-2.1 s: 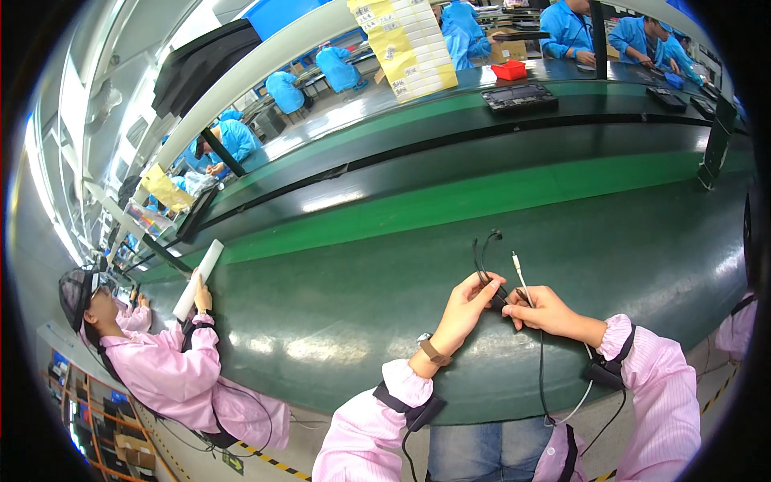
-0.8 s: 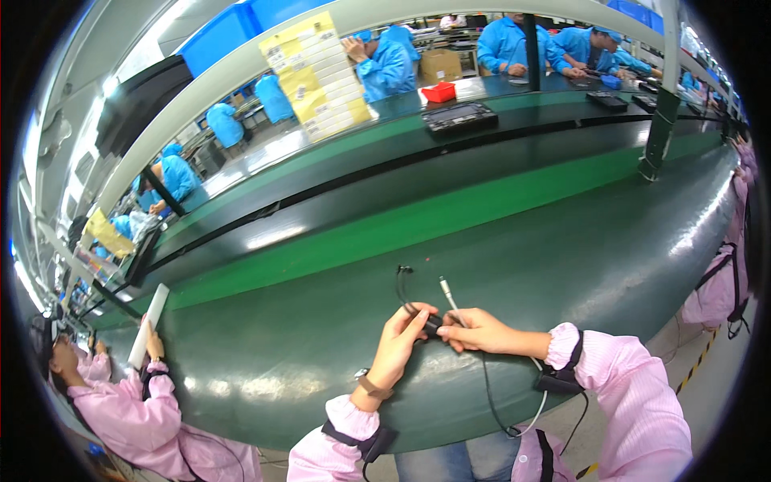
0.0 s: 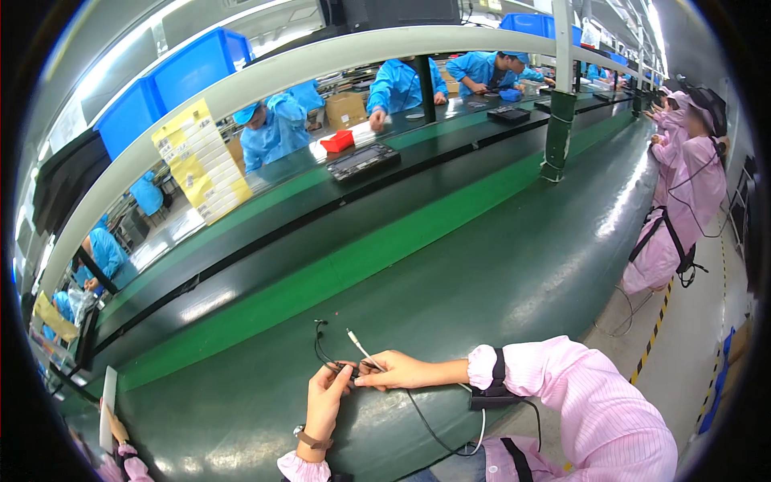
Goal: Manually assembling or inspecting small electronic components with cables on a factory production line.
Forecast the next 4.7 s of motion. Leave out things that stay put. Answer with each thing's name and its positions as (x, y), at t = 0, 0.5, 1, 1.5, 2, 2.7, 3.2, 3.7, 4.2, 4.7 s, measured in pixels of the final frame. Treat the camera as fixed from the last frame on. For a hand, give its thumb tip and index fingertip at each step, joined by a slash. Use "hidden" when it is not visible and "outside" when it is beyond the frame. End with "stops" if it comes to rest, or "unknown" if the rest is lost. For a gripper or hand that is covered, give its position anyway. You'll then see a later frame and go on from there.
left hand: (350, 369)/(353, 368) (344, 370)/(350, 367) (339, 371)/(347, 368) (341, 366)/(348, 379) (338, 367)/(342, 388) (338, 365)/(344, 387) (334, 365)/(341, 388) (342, 370)/(348, 384) (337, 372)/(340, 397) (349, 364)/(350, 350)
right hand: (358, 383)/(372, 382) (357, 382)/(366, 383) (356, 379)/(367, 386) (354, 378)/(367, 385) (354, 381)/(366, 384) (360, 364)/(365, 366) (359, 365)/(365, 367) (361, 361)/(367, 366) (362, 365)/(363, 366) (369, 351)/(372, 355)

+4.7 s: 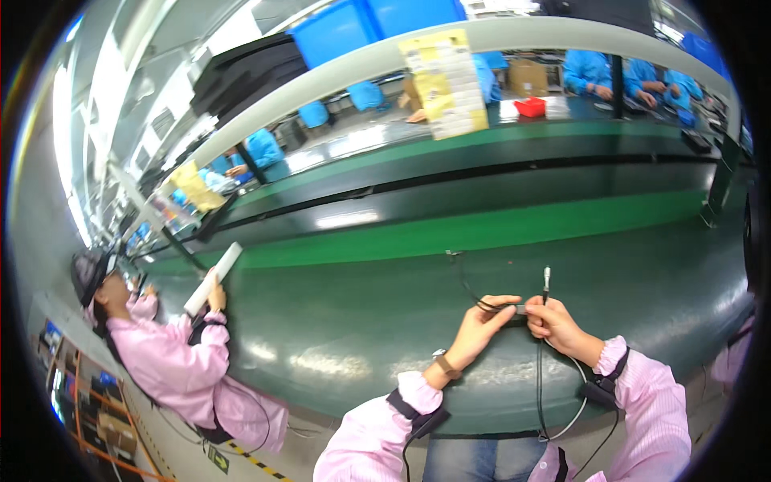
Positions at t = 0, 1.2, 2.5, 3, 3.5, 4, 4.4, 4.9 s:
pair of long black and white cables: (541, 355) (536, 329) (550, 346) (542, 357) (541, 359) (548, 356) stops
right hand: (529, 306)/(529, 310) (514, 312)/(514, 322) (536, 309)/(539, 308) (525, 319)/(527, 320) (517, 327)/(523, 327) (524, 324)/(526, 331) (534, 304)/(533, 318) (538, 302)/(540, 314)

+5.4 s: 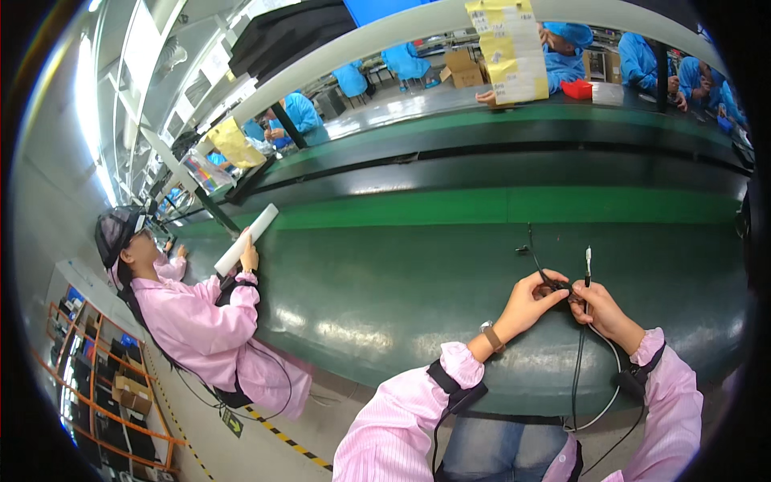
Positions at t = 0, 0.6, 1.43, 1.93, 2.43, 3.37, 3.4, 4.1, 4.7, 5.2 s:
bunch of short black adapter cables: (554, 284) (549, 283) (557, 277) (555, 277) (556, 281) (543, 286) (542, 287) (560, 277) (553, 276) (569, 279)
pair of long black and white cables: (581, 341) (581, 340) (588, 336) (599, 331) (600, 335) (576, 339) (574, 339) (580, 333) (574, 334) (587, 339)
left hand: (563, 292)/(565, 280) (557, 292)/(558, 277) (566, 281)/(565, 276) (567, 283)/(564, 277) (565, 283)/(561, 281) (558, 289)/(555, 288) (555, 290)/(551, 290) (462, 352)/(366, 301) (315, 470)/(207, 439) (486, 180)/(481, 186)
right hand: (577, 282)/(576, 297) (577, 287)/(575, 295) (585, 285)/(587, 290) (584, 290)/(589, 294) (582, 293)/(586, 297) (558, 301)/(556, 305) (556, 301)/(554, 305) (572, 277)/(565, 294) (568, 277)/(561, 295) (578, 277)/(571, 294)

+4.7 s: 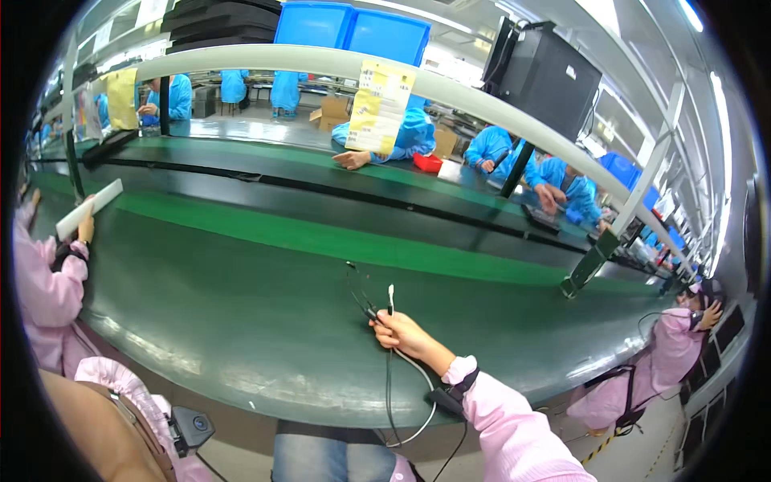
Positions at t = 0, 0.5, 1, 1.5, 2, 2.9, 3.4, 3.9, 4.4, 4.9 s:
bunch of short black adapter cables: (369, 310) (384, 313) (379, 311) (385, 307) (380, 306) (376, 300) stops
left hand: (166, 399)/(68, 339) (326, 200)/(321, 205) (343, 288)/(334, 288) (342, 291)/(334, 291) (352, 294)/(344, 300) (376, 300)/(368, 309) (375, 305)/(372, 303) (373, 304)/(373, 298) (377, 302)/(377, 300) (378, 300)/(377, 293)
right hand: (383, 312)/(376, 327) (394, 313)/(386, 327) (391, 313)/(380, 325) (393, 308)/(384, 320) (388, 312)/(378, 322) (392, 310)/(376, 314) (387, 317)/(386, 317) (391, 316)/(381, 310) (390, 316)/(382, 313) (392, 315)/(388, 313)

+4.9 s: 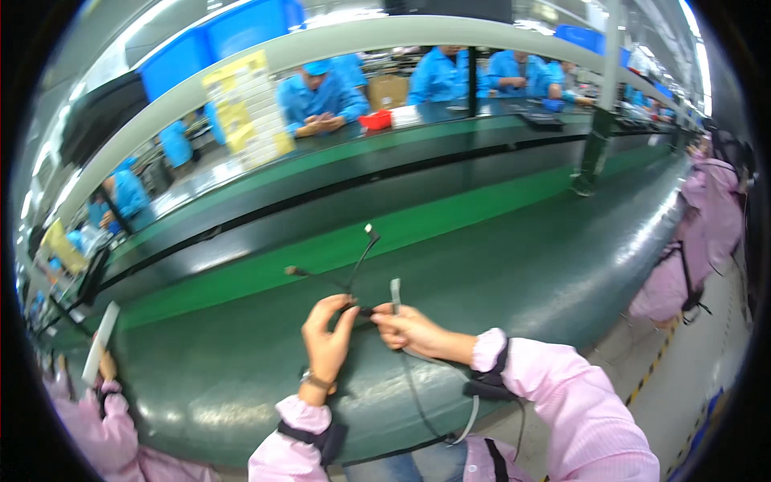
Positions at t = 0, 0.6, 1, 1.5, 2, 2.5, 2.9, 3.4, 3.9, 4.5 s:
bunch of short black adapter cables: (353, 304) (339, 304) (353, 314) (374, 320) (375, 324) stops
left hand: (351, 310)/(346, 302) (331, 308)/(331, 303) (348, 309)/(348, 307) (371, 321)/(370, 321) (373, 327)/(373, 327) (367, 326)/(366, 322) (369, 328)/(368, 322) (366, 322)/(361, 310) (370, 331)/(363, 328) (372, 330)/(363, 341)
right hand: (376, 315)/(373, 314) (369, 310)/(363, 304) (375, 316)/(363, 309) (381, 302)/(370, 305) (400, 285)/(383, 294) (398, 288)/(382, 299) stops

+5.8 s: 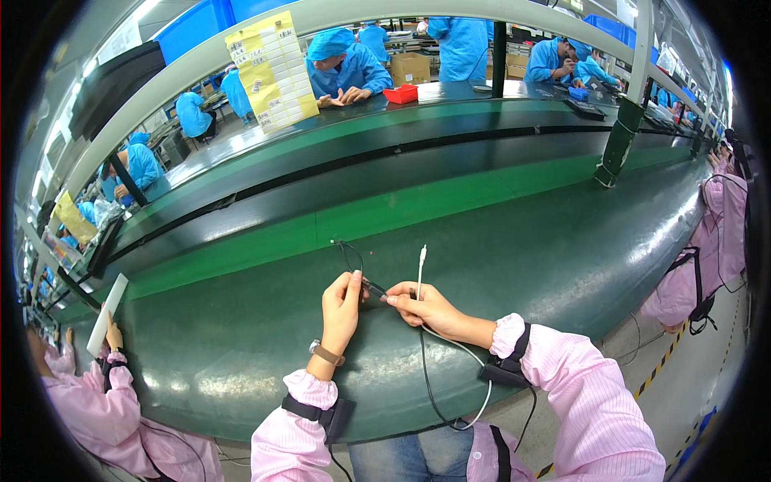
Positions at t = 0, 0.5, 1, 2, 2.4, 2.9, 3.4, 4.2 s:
bunch of short black adapter cables: (366, 282) (380, 280) (379, 268) (380, 278) (378, 281) (377, 286) (379, 282) (382, 278)
pair of long black and white cables: (423, 341) (424, 340) (425, 336) (426, 339) (427, 341) (427, 342) (428, 340) (436, 322)
left hand: (354, 272)/(361, 290) (376, 286)/(384, 280) (364, 278)/(367, 270) (372, 281)/(372, 275) (373, 282)/(372, 275) (382, 287)/(378, 287) (387, 288)/(379, 282) (395, 285)/(382, 290)
right hand: (392, 296)/(386, 301) (397, 291)/(392, 296) (406, 279)/(395, 280) (401, 288)/(391, 289) (396, 295)/(388, 297) (395, 300)/(390, 301) (397, 298)/(392, 298) (409, 280)/(409, 291)

